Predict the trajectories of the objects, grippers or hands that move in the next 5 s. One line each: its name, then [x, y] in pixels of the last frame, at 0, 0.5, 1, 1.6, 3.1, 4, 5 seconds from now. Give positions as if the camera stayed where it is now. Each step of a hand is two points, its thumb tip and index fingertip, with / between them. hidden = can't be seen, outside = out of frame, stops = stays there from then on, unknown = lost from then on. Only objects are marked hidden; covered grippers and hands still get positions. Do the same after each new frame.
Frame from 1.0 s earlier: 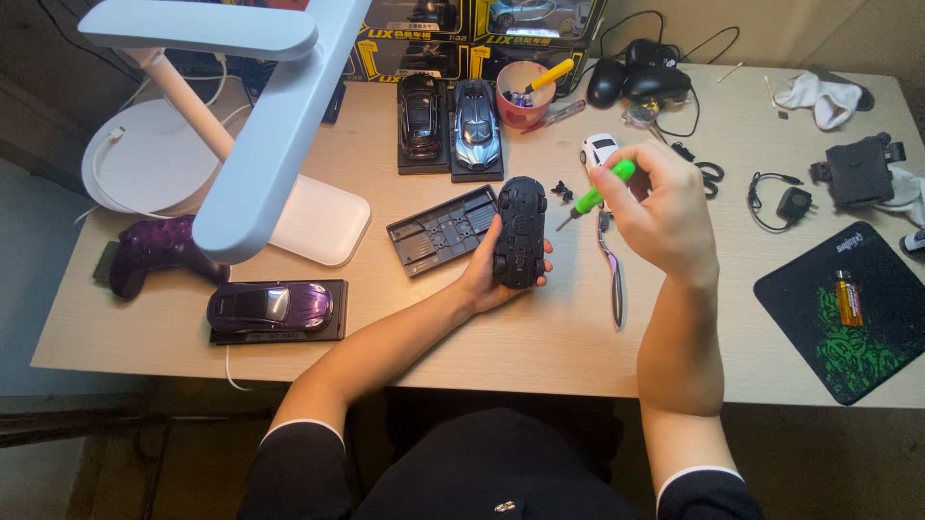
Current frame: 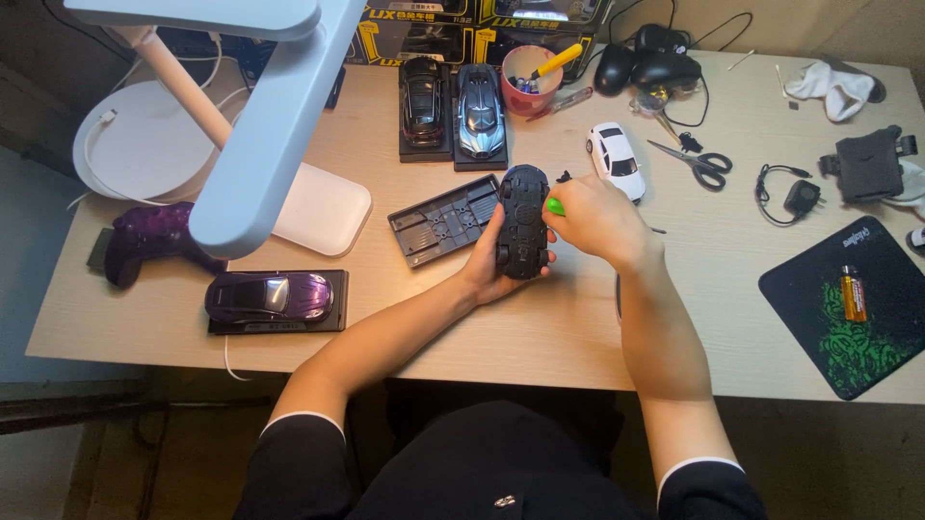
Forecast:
black toy car: [522, 222] [523, 223] [526, 223] [527, 224] [552, 258] [552, 256] [533, 224]
green-handled screwdriver: [555, 207] [551, 207] [554, 207] [559, 202] [456, 217] [489, 226] [601, 222]
left hand: [496, 201]/[549, 225] [498, 201]/[550, 228] [503, 201]/[552, 229] [504, 202]/[552, 229] [555, 255]/[563, 255] [547, 238]/[568, 257] [515, 213]/[563, 231]
right hand: [550, 214]/[561, 222] [545, 215]/[563, 230] [547, 217]/[566, 229] [550, 213]/[569, 218] [454, 222]/[460, 218] [455, 230]/[457, 219] [593, 235]/[596, 212]

